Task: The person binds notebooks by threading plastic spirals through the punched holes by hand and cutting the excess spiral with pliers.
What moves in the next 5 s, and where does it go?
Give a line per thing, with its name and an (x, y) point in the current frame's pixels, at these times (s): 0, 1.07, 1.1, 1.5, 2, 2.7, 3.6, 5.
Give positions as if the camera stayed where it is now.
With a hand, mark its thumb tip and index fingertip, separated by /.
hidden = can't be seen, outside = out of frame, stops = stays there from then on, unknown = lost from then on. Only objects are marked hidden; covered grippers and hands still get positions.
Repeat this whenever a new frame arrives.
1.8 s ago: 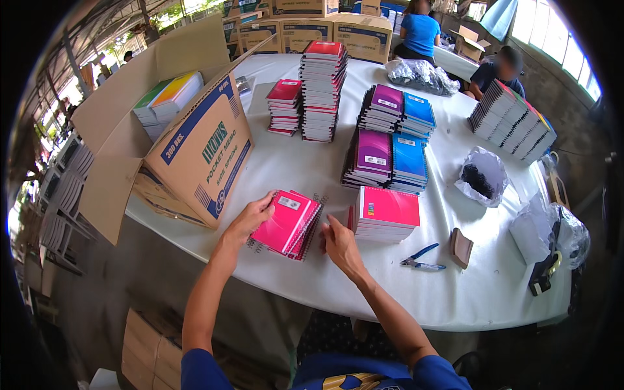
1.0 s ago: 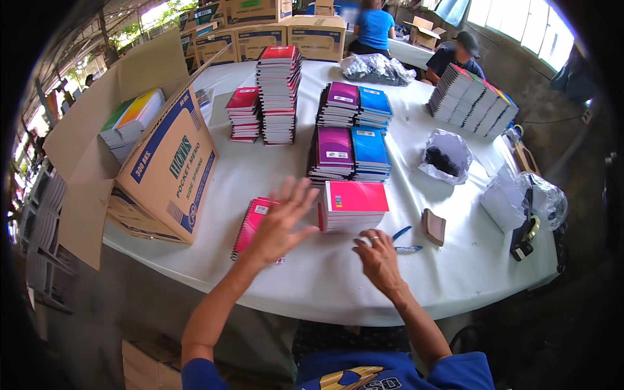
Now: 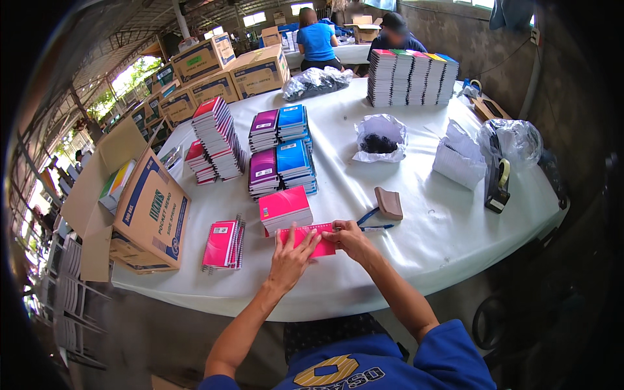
pink spiral notebook: (307, 241) (314, 267) (314, 267) (311, 268) (323, 267) (314, 269) stops
bundle of black spirals: hidden hidden hidden (455, 163) (471, 162) (447, 155) (463, 127) (432, 213)
white paper wrapper: (459, 156) (459, 156) (459, 156) (454, 158) (474, 166) (455, 157) stops
left hand: (313, 261)/(319, 235) (319, 268)/(324, 242) (319, 269)/(325, 243) (311, 273)/(318, 245) (320, 269)/(330, 245) (312, 274)/(320, 249) (313, 275)/(320, 250) (324, 270)/(331, 250)
right hand: (325, 227)/(323, 230) (418, 195)/(412, 183) (434, 179)/(428, 169) (441, 187)/(445, 184) (473, 177)/(468, 160) (452, 165)/(449, 158) (468, 142)/(477, 119) (423, 204)/(432, 201)

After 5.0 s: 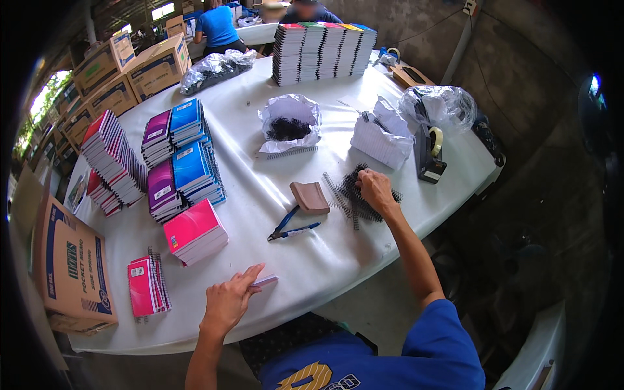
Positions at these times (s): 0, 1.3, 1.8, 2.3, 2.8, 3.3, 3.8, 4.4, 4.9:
bundle of black spirals: (363, 193) (363, 190) (374, 189) (378, 193) (376, 200) (383, 186) (380, 191) stops
black plastic spiral: hidden hidden hidden hidden (335, 200) (335, 200) (322, 204) (293, 258) (294, 260)
right hand: (352, 187)/(361, 182) (370, 168)/(373, 159) (316, 182)/(327, 183) (356, 158)/(354, 151) (341, 154)/(346, 142) (371, 202)/(367, 194) (314, 194)/(312, 187) (289, 264)/(285, 257) (288, 265)/(284, 257)

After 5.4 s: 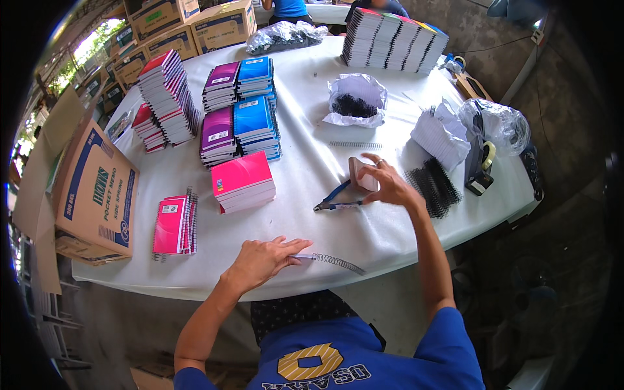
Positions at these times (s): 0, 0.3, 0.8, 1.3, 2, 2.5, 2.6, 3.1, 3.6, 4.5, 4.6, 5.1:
pink spiral notebook: (283, 256) (283, 256) (289, 246) (290, 241) (293, 243) (297, 243) (298, 243) (266, 224) (267, 230) (168, 220) stops
blue-handled pliers: (335, 200) (335, 200) (335, 200) (335, 200) (335, 200) (335, 200) (335, 200) (335, 200) (295, 259) (317, 204) (320, 209) (320, 209)
brown rubber pad: (363, 175) (348, 202) (321, 231) (312, 225) (303, 224) (298, 225) (293, 224) (386, 171) (382, 176) stops
black plastic spiral: (331, 259) (337, 256) (336, 240) (322, 238) (307, 239) (301, 236) (299, 236) (268, 221) (277, 229) (180, 223) stops
left hand: (298, 265)/(308, 241) (293, 262)/(295, 226) (293, 250)/(291, 217) (296, 247)/(290, 208) (290, 240)/(260, 201) (290, 243)/(264, 204) (290, 244)/(265, 205) (268, 241)/(264, 216) (279, 251)/(267, 228) (190, 253)/(176, 222) (197, 247)/(178, 212) (229, 215)/(190, 188)
right hand: (365, 199)/(360, 177) (360, 208)/(344, 202) (338, 233)/(316, 227) (329, 232)/(314, 224) (323, 224)/(307, 220) (303, 229)/(296, 225) (302, 227)/(296, 222) (352, 204)/(343, 181) (298, 268)/(297, 250) (310, 204)/(312, 187) (284, 172)/(292, 168) (271, 167)/(281, 166)

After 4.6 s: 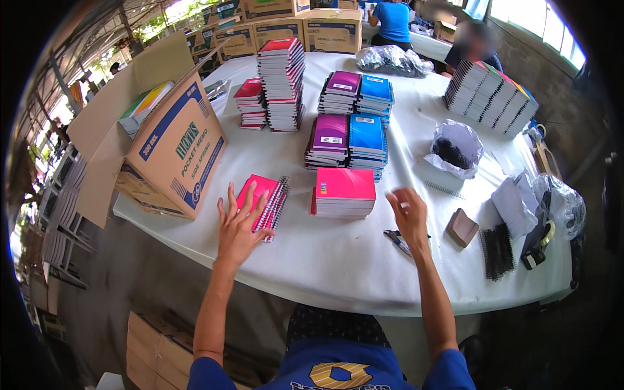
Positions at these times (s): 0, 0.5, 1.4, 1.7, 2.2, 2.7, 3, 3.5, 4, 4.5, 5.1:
pink spiral notebook: (345, 183) (355, 188) (351, 257) stops
black plastic spiral: hidden hidden hidden hidden hidden hidden hidden hidden hidden (480, 245) (407, 261)
left hand: (275, 235)/(269, 195) (325, 218)/(295, 178) (368, 263)/(386, 243) (371, 270)/(382, 252) (373, 266)/(385, 234) (371, 267)/(375, 240) (372, 268)/(376, 241) stops
right hand: (386, 196)/(393, 195) (377, 187)/(384, 189) (484, 238)/(485, 237) (490, 227)/(492, 226) (504, 234)/(497, 227) (479, 236)/(488, 228) (494, 241)/(495, 241) (505, 232)/(497, 233) (508, 251)/(508, 250) (488, 247)/(491, 237) (401, 263)/(396, 252)

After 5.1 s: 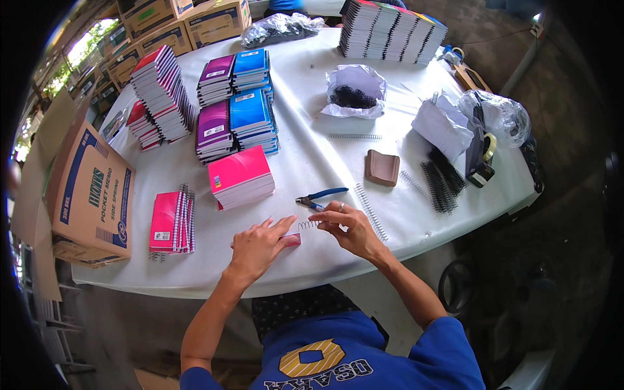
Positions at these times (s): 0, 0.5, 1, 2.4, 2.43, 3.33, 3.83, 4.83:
pink spiral notebook: (267, 242) (267, 241) (267, 249) (271, 250) (272, 249) (277, 246) (278, 246) (263, 219)
blue-handled pliers: (318, 200) (318, 200) (318, 200) (318, 200) (318, 200) (318, 200) (318, 200) (278, 257)
brown rubber pad: (381, 168) (381, 168) (381, 168) (299, 231) (300, 228) (280, 227) (289, 207) (335, 160)
black plastic spiral: (327, 223) (325, 230) (324, 244) (311, 245) (305, 245) (288, 241) (284, 237) (269, 218)
left hand: (294, 241)/(293, 217) (295, 242)/(292, 215) (293, 255)/(297, 238) (279, 257)/(275, 221) (280, 257)/(274, 221) (273, 249)/(245, 207) (267, 249)/(249, 210) (264, 246)/(253, 216)
right hand: (322, 227)/(311, 218) (320, 233)/(311, 224) (325, 240)/(320, 225) (313, 240)/(298, 229) (313, 240)/(297, 229) (296, 229)/(284, 226) (303, 211)/(295, 207) (287, 269)/(274, 250)

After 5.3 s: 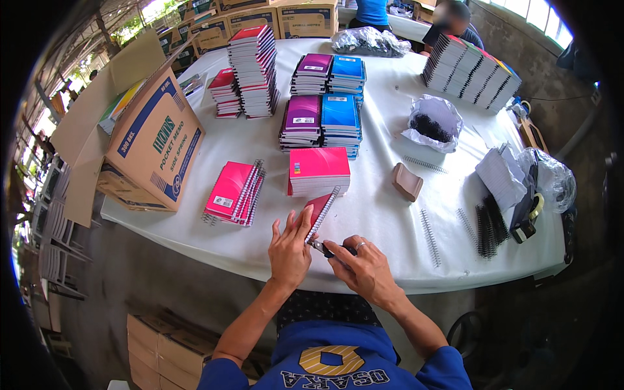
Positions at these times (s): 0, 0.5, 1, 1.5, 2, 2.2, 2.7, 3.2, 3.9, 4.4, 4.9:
pink spiral notebook: (316, 214) (265, 187) (228, 166) (232, 189) stops
pink spiral notebook: (319, 162) (319, 162) (319, 162) (328, 161) (327, 215) (324, 231) (323, 233) (321, 234) (315, 237) (329, 243) (329, 239)
blue-handled pliers: (331, 250) (367, 215) (378, 214) stops
brown rubber pad: (407, 181) (407, 181) (407, 181) (407, 181) (407, 181) (407, 181) (407, 181) (407, 181) (407, 181) (377, 231) (364, 227)
black plastic spiral: (323, 214) (269, 193) (225, 186) (250, 192) (244, 191) stops
black plastic spiral: (430, 237) (430, 237) (430, 237) (430, 237) (430, 237) (430, 237) (428, 222) (386, 231) (366, 242) (381, 248) (377, 246)
left hand: (299, 241)/(310, 205) (257, 214)/(256, 181) (202, 163)/(204, 150) (227, 179)/(218, 156) (309, 215)/(281, 177) (316, 229)/(287, 191) (346, 238)/(351, 211) (350, 241)/(351, 212) (346, 251)/(349, 226) (341, 252)/(349, 210) (337, 248)/(341, 205)
right hand: (332, 261)/(327, 242) (365, 226)/(364, 209) (246, 190)/(232, 174) (342, 159)/(356, 160) (343, 215)/(347, 206) (334, 237)/(337, 227) (424, 217)/(430, 210) (360, 233)/(361, 224) (362, 237)/(361, 230) (387, 227)/(374, 217) (371, 238)/(355, 229)

